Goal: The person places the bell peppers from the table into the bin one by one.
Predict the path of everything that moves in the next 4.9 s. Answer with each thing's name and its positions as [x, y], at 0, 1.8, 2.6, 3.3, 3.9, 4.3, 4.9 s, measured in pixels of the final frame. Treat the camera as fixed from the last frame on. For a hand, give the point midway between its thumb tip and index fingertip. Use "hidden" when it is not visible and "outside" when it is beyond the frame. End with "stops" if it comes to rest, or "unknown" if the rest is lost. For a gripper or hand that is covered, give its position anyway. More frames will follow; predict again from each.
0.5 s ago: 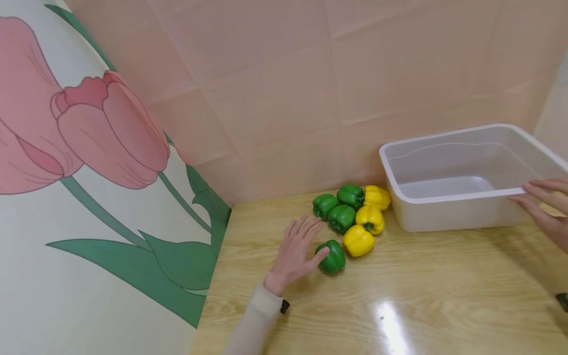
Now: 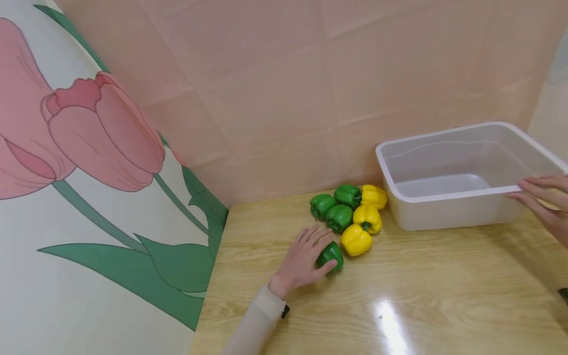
green bell pepper: [330, 256] [332, 260] [332, 258] [331, 259] [330, 258] [331, 254] [332, 244]
left hand: [347, 249] [353, 264] [355, 267] [354, 262] [355, 261] [356, 257] [356, 245]

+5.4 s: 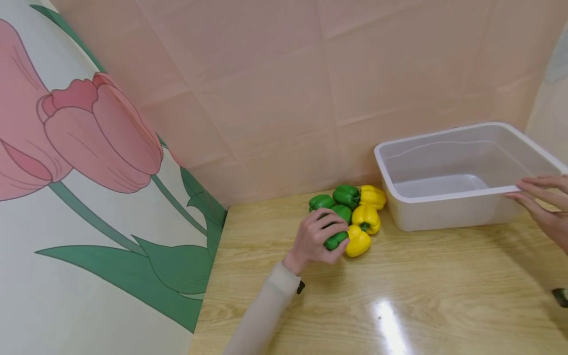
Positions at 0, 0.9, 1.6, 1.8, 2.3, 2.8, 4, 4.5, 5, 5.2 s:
green bell pepper: [334, 235] [337, 221] [344, 210] [348, 205] [357, 194] [364, 187] [380, 177] [393, 171] [406, 166] [411, 163]
left hand: [359, 235] [363, 220] [370, 211] [374, 207] [384, 194] [391, 188] [407, 178] [419, 172] [432, 166] [438, 162]

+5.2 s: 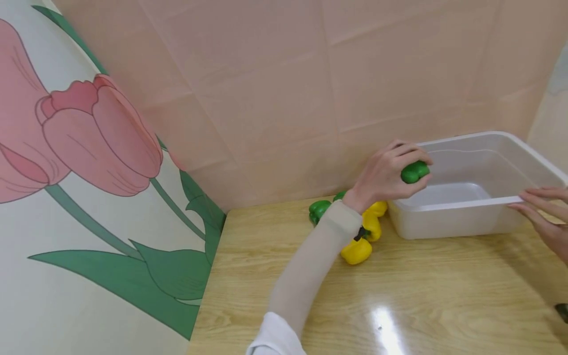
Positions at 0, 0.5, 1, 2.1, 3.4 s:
green bell pepper: [414, 172] [416, 169] [423, 166] [434, 171] [475, 187]
left hand: [440, 172] [444, 168] [449, 166] [460, 172] [456, 175]

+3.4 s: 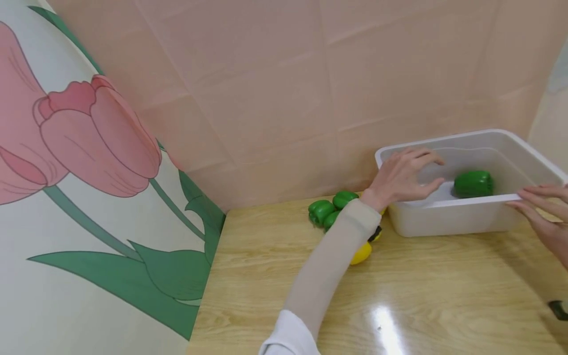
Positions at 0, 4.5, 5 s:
left hand: [454, 173] [380, 241] [382, 246]

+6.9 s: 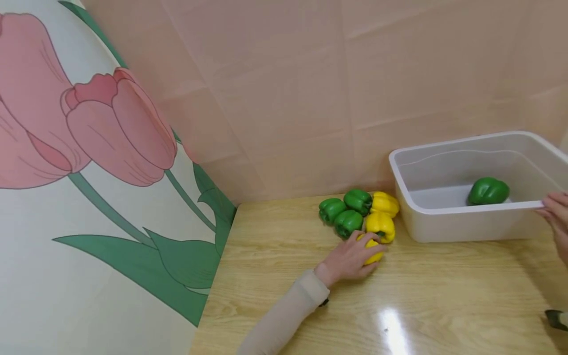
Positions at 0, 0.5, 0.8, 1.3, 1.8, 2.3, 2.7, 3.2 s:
yellow bell pepper: [371, 250] [370, 250] [371, 248] [371, 242] [378, 235] [379, 226] [381, 217] [384, 205]
left hand: [394, 256] [394, 254] [395, 251] [397, 245] [401, 237] [406, 226] [407, 219] [410, 206]
right hand: [553, 205] [552, 205] [554, 205] [560, 205] [559, 207] [561, 209] stops

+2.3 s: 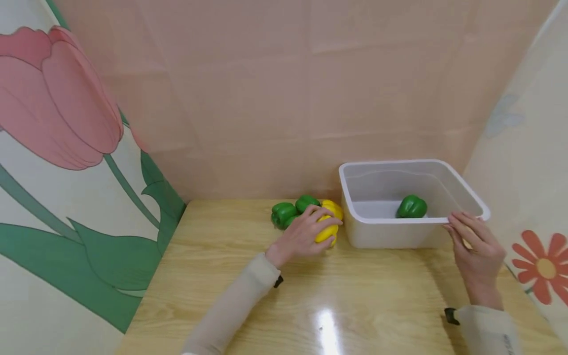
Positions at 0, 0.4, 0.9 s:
yellow bell pepper: [326, 230] [328, 221] [332, 211]
left hand: [348, 230] [349, 224] [353, 213]

